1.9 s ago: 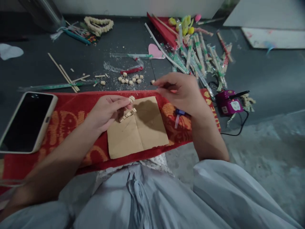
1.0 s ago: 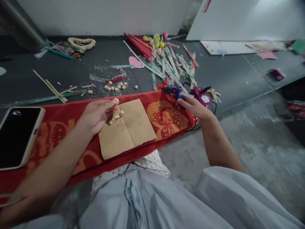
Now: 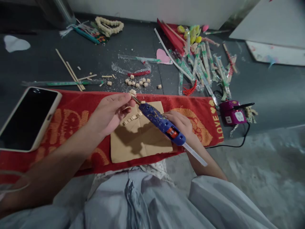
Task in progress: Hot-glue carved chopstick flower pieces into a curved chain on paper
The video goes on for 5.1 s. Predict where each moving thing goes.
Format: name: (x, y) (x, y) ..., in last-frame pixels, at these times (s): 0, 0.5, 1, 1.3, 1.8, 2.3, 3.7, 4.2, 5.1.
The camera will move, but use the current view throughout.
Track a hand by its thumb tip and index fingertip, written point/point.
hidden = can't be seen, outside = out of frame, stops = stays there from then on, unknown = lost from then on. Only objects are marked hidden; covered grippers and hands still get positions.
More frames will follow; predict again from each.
blue hot glue gun: (163, 124) (165, 123) (167, 124) (168, 124) (168, 124) (169, 124) (177, 123) (180, 112) (179, 119)
small wooden flower piece: (133, 94) (135, 95) (136, 95) (135, 96) (136, 96) (136, 96) (135, 96) (139, 101) (142, 109)
left hand: (134, 94)/(126, 102) (135, 98)/(129, 103) (139, 97)/(131, 103) (139, 97)/(132, 104) (140, 98)/(130, 104) (139, 98)/(130, 105) (137, 98)/(131, 103) (143, 105)/(135, 109) (150, 108)/(140, 116)
right hand: (159, 129)/(154, 119) (161, 124)/(154, 119) (161, 125)/(156, 120) (162, 123)/(158, 122) (164, 124)/(160, 123) (164, 124)/(160, 123) (174, 124)/(171, 118) (178, 118)/(179, 111) (144, 106)/(138, 107)

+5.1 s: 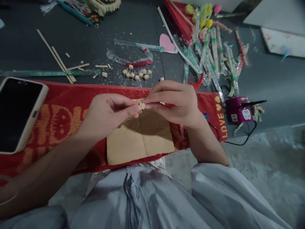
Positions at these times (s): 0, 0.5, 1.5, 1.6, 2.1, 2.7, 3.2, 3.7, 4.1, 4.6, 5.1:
small wooden flower piece: (142, 106) (142, 103) (141, 101) (142, 101) (141, 100) (148, 100) (148, 101) (148, 100) (148, 101) (150, 100) (150, 100)
left hand: (152, 106)/(139, 114) (148, 103)/(138, 104) (135, 103)/(143, 108) (136, 102)/(142, 108) (136, 101)/(136, 105) (130, 107)/(127, 107) (132, 115)/(128, 114) (133, 116)/(129, 109) (133, 115)/(129, 112) (135, 116)/(132, 113) (133, 112)/(138, 110)
right hand: (145, 104)/(137, 104) (145, 104)/(137, 102) (142, 103)/(137, 102) (142, 103)/(137, 103) (138, 106)/(135, 102) (149, 99)/(145, 101) (149, 98)/(146, 102) (149, 98)/(146, 101) (149, 99)/(145, 102) (150, 99)/(146, 102) (152, 97)/(148, 102)

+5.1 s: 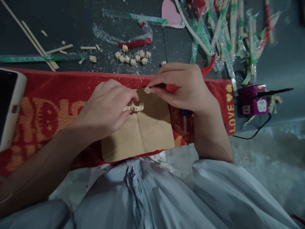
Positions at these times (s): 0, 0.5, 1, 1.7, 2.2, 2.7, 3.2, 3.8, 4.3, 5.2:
small wooden flower piece: (148, 90) (148, 92) (150, 98) (150, 99) (150, 100) (149, 102) (151, 97) (149, 103) (147, 103) (147, 102)
left hand: (129, 105)/(134, 103) (135, 113)/(131, 109) (134, 105)/(134, 106) (128, 108)/(133, 103) (126, 108)/(132, 104) (127, 110)/(130, 103) (137, 112)/(135, 99) (141, 115)/(135, 102) (142, 113)/(136, 102) (143, 102)/(143, 103)
right hand: (150, 87)/(145, 92) (150, 90)/(146, 95) (152, 95)/(150, 102) (152, 96)/(150, 103) (150, 98)/(148, 105) (149, 100)/(149, 106) (153, 96)/(152, 102) (152, 100)/(149, 105) (150, 101)/(146, 104) (145, 105)/(142, 103)

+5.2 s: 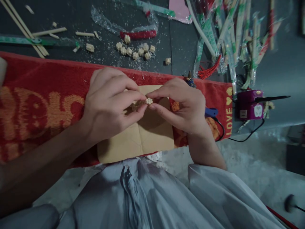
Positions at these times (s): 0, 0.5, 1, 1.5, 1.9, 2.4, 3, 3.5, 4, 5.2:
small wooden flower piece: (149, 101) (149, 100) (148, 104) (152, 101) (149, 99) (147, 98) (150, 97) (157, 89) (151, 92) (145, 103)
left hand: (144, 101)/(144, 101) (145, 99)/(142, 101) (144, 101)/(139, 105) (146, 101)/(142, 105) (142, 96)/(144, 102) (136, 94)/(139, 101) (133, 96)/(134, 104) (97, 68)/(98, 74) (97, 58)/(101, 49) (141, 105)/(137, 103)
right hand: (147, 104)/(144, 102) (149, 104)/(142, 99) (146, 106)/(143, 104) (151, 107)/(143, 98) (146, 107)/(140, 97) (143, 103)/(143, 101) (147, 99)/(149, 99) (152, 91)/(154, 93) (150, 94)/(149, 95) (150, 101)/(143, 105)

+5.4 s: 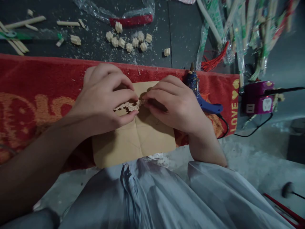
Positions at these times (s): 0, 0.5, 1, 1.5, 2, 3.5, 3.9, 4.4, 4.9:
left hand: (139, 105)/(133, 101) (137, 104)/(133, 101) (140, 103)/(134, 102) (139, 101)/(134, 102) (139, 99)/(132, 101) (139, 102)/(134, 103) stops

